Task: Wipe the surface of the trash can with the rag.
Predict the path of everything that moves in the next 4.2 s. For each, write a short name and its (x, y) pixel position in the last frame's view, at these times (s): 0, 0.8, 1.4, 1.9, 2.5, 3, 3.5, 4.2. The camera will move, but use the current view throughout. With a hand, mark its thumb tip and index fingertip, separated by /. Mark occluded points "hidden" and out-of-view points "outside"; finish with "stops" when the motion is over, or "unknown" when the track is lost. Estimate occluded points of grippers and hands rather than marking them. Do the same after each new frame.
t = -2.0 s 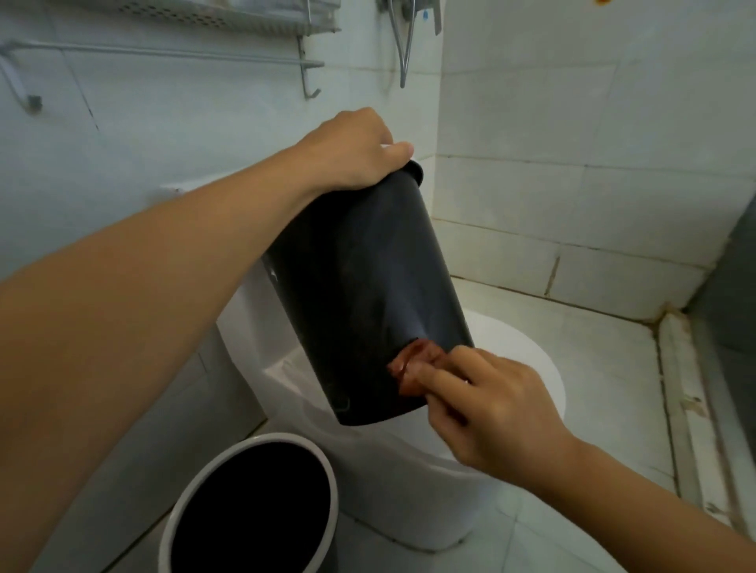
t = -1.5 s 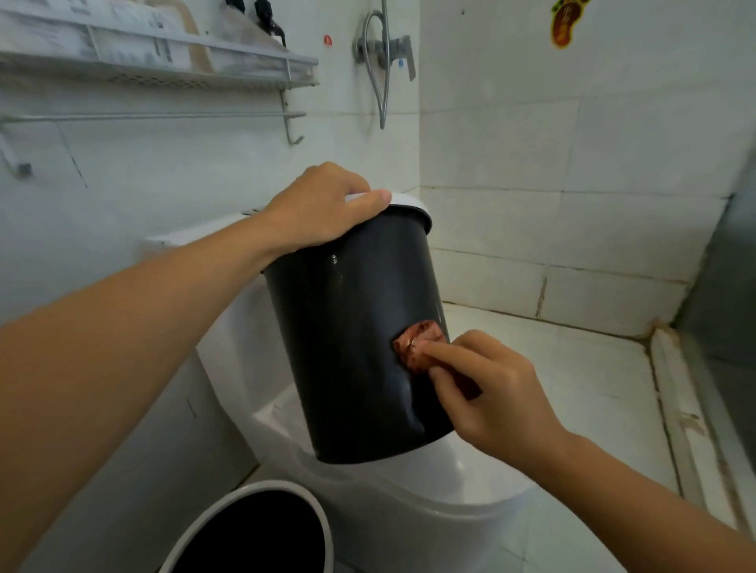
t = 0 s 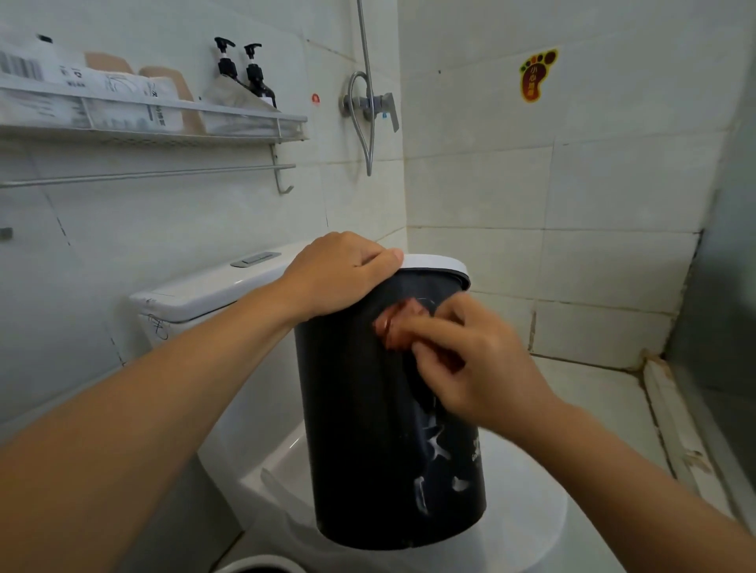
black trash can with deer print: (387, 404) (378, 408) (378, 402) (383, 397) (374, 390) (370, 385) (366, 382) (363, 378)
reddish-brown rag: (398, 323) (410, 302) (404, 333) (410, 409) (420, 372) (418, 438) (414, 441) (426, 439)
left hand: (397, 251)/(360, 277) (388, 258)/(337, 281) (386, 255)/(346, 280) (399, 252)/(348, 275) (383, 249)/(340, 278) (374, 245)/(331, 272) stops
right hand: (418, 345)/(399, 328) (432, 325)/(416, 302) (430, 359)/(409, 342) (433, 439)/(411, 429) (443, 398)/(424, 381) (445, 459)/(420, 446) (439, 465)/(414, 457) (450, 462)/(429, 445)

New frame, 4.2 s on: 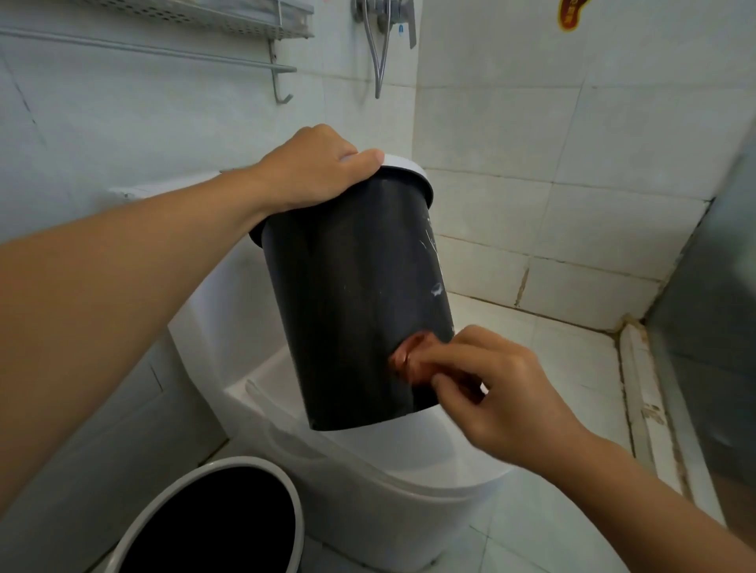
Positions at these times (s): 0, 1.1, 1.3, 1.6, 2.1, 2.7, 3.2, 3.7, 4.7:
black trash can with deer print: (354, 295) (353, 294) (345, 292) (343, 291) (350, 290) (365, 308) (368, 305) (360, 293) (352, 293)
reddish-brown rag: (413, 354) (416, 371) (435, 347) (437, 343) (380, 370) (407, 281) (413, 301) (403, 300) (452, 377)
left hand: (380, 150)/(329, 175) (373, 150)/(322, 174) (371, 149)/(323, 174) (366, 149)/(318, 174) (379, 149)/(333, 172) (375, 159)/(329, 189) (386, 154)/(332, 175) (395, 149)/(344, 179) (378, 149)/(327, 178)
right hand: (435, 377)/(416, 360) (427, 403)/(414, 381) (441, 379)/(433, 355) (439, 373)/(429, 352) (400, 388)/(380, 391) (435, 301)/(417, 283) (440, 323)/(418, 300) (427, 325)/(409, 304) (494, 384)/(456, 376)

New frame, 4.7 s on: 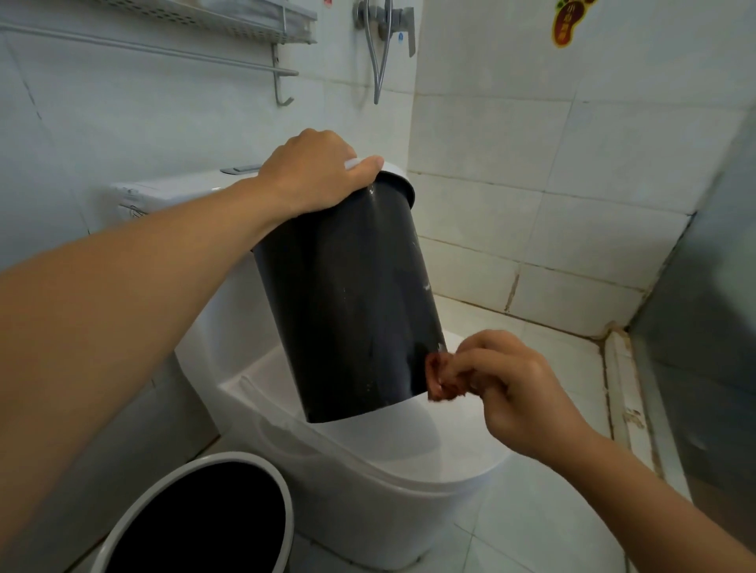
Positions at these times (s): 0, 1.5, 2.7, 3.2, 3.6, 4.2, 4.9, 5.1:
black trash can with deer print: (348, 293) (342, 299) (344, 309) (338, 311) (335, 311) (335, 310) (331, 307) (330, 302)
reddish-brown rag: (442, 376) (420, 320) (376, 258) (382, 277) (366, 259) (353, 327) (347, 310) (357, 292)
left hand: (378, 157)/(328, 182) (355, 160)/(365, 171) (380, 149)/(342, 183) (367, 148)/(330, 185) (360, 148)/(324, 184) (365, 148)/(329, 185) (357, 149)/(322, 186) (350, 145)/(317, 182)
right hand: (482, 383)/(446, 374) (454, 340)/(430, 322) (392, 279)/(391, 243) (381, 302)/(399, 272) (390, 288)/(386, 252) (379, 348)/(367, 312) (372, 328)/(363, 295) (382, 313)/(371, 278)

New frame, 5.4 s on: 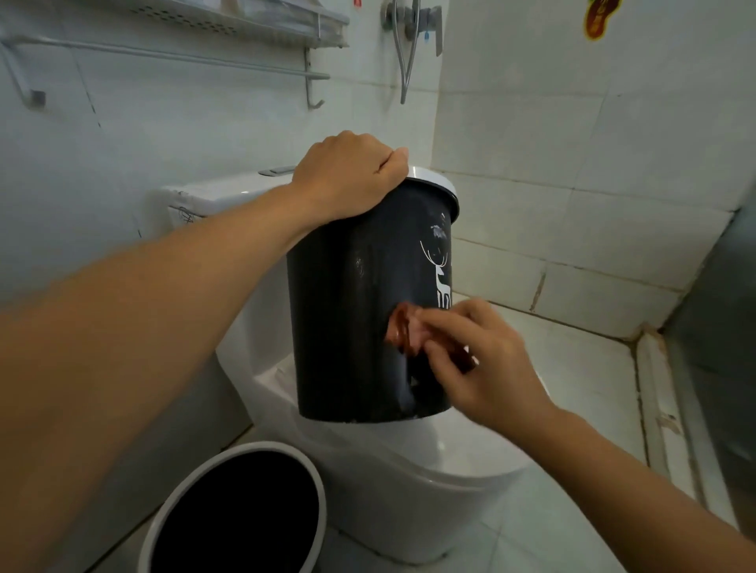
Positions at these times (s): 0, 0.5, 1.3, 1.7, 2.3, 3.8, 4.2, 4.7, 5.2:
reddish-brown rag: (406, 327) (408, 332) (386, 419) (363, 402) (378, 348) (485, 329) (433, 330) (451, 362) (459, 344)
left hand: (399, 145)/(364, 179) (401, 144)/(369, 178) (395, 143)/(374, 175) (408, 146)/(384, 177) (413, 145)/(386, 178) (411, 142)/(381, 177) (395, 145)/(359, 181) (388, 153)/(378, 180) (423, 149)/(377, 172)
right hand: (430, 346)/(420, 315) (429, 356)/(419, 324) (428, 461)/(383, 434) (387, 430)/(352, 421) (417, 349)/(373, 340) (493, 327)/(495, 313) (438, 352)/(443, 326) (455, 355)/(456, 338) (462, 329)/(463, 316)

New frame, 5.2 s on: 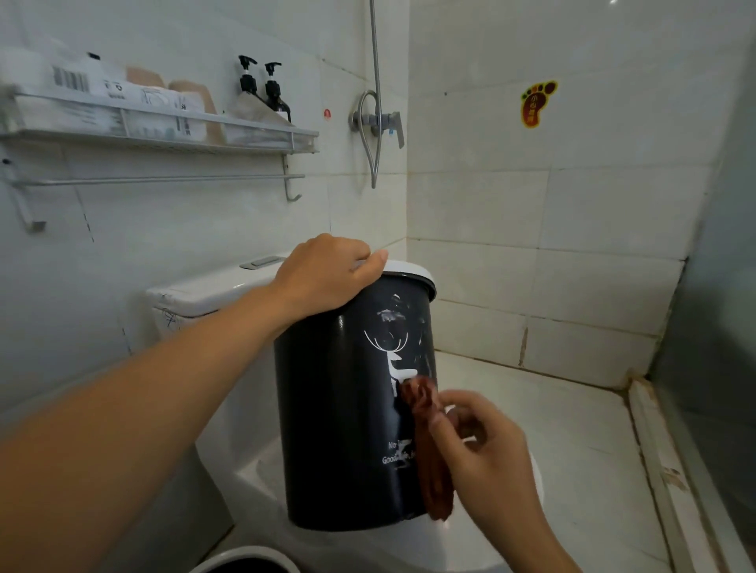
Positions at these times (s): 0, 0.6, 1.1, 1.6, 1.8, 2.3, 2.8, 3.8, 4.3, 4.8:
black trash can with deer print: (357, 396) (385, 402) (394, 407) stops
reddish-brown rag: (428, 431) (420, 312) (444, 307) (439, 302) (432, 300) (425, 294) (445, 291) (431, 309) (420, 303) (412, 314)
left hand: (381, 252)/(342, 273) (387, 258)/(360, 284) (407, 261)/(380, 287) (407, 261)/(381, 286) (404, 261)/(377, 286) (409, 262)/(385, 287) (406, 261)/(383, 287) (407, 261)/(384, 286) (395, 260)/(369, 287) (403, 259)/(380, 288)
right hand: (430, 415)/(428, 404) (430, 341)/(428, 304) (451, 321)/(459, 285) (451, 313)/(440, 290) (449, 315)/(438, 287) (442, 308)/(425, 287) (455, 294)/(438, 288) (452, 333)/(441, 306) (442, 327)/(429, 304) (438, 338)/(419, 318)

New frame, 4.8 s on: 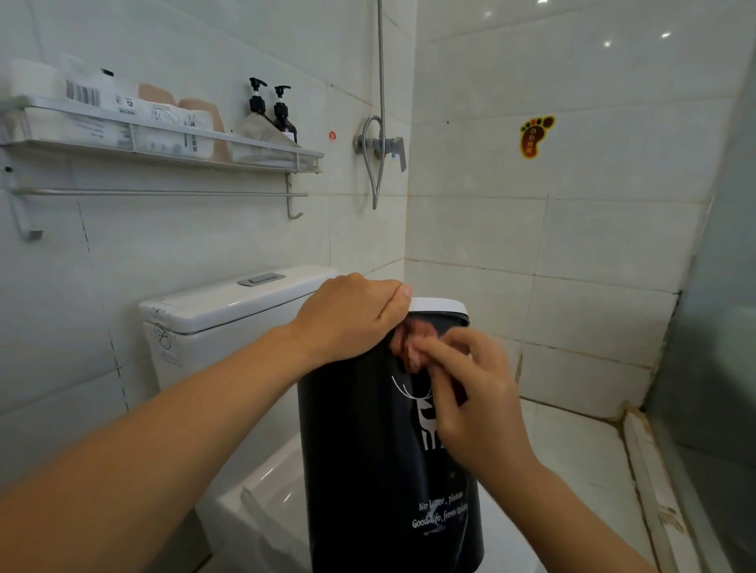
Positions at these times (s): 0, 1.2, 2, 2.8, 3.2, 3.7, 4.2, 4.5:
black trash can with deer print: (387, 442) (385, 442) (385, 439) (380, 445) (379, 442) (376, 433) (345, 420) (335, 420)
reddish-brown rag: (411, 341) (412, 375) (407, 332) (411, 348) (391, 370) (413, 350) (406, 436) (398, 429)
left hand: (404, 285)/(380, 314) (400, 284)/(376, 316) (395, 285)/(376, 314) (396, 287)/(364, 315) (394, 286)/(363, 314) (394, 281)/(363, 311) (339, 281)/(302, 316) (321, 287)/(286, 323)
right hand: (437, 368)/(419, 346) (443, 389)/(422, 373) (425, 353)/(408, 331) (416, 371)/(409, 345) (393, 396)/(389, 370) (416, 370)/(412, 347) (409, 467)/(401, 441) (412, 473)/(395, 430)

